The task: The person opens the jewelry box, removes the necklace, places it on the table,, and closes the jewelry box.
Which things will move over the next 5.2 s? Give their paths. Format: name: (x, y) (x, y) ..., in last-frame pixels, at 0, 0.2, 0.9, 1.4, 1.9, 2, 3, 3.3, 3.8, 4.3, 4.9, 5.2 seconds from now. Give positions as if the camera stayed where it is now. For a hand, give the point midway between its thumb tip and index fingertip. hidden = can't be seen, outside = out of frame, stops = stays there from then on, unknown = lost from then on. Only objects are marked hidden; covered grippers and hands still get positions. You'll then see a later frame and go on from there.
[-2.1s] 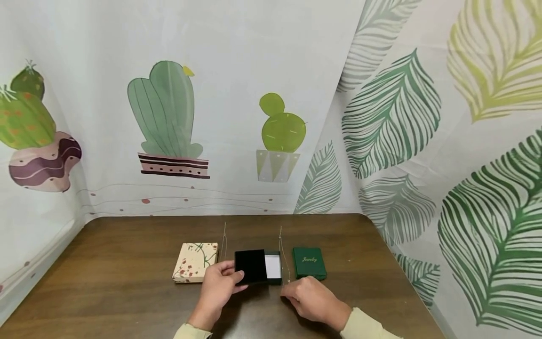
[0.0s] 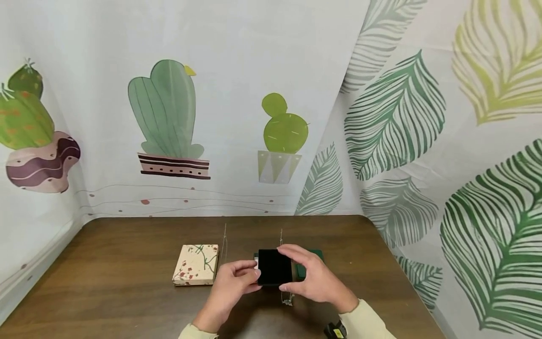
black foam insert: (275, 266) (276, 263) (284, 259) (286, 259) (280, 262) (279, 262) (272, 265) (271, 266) stops
right hand: (279, 269) (281, 267) (289, 263) (290, 263) (283, 265) (282, 265) (275, 271) (274, 272) (272, 274) (270, 272) stops

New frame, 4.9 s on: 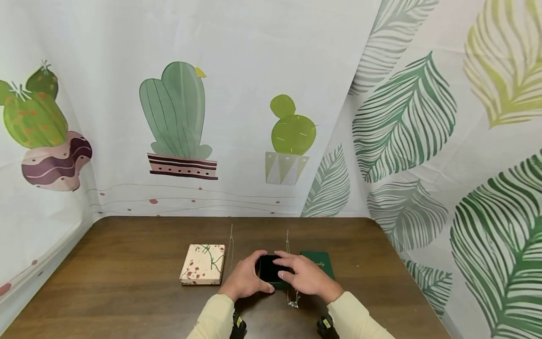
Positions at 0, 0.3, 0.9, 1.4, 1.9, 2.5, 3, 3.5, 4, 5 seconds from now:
right hand: (277, 268) (279, 270) (279, 271) (280, 273) (278, 272) (279, 269) (294, 266) (306, 268) (315, 271) (315, 268)

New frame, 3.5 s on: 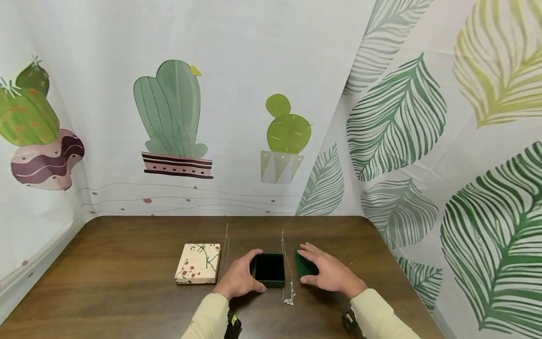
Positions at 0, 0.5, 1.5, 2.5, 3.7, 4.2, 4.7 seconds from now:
green jewelry box lid: (310, 264) (311, 264) (312, 262) (297, 261) (278, 263) (274, 264) (270, 265)
right hand: (301, 266) (310, 268) (310, 266) (295, 264) (278, 266) (275, 267) (271, 267)

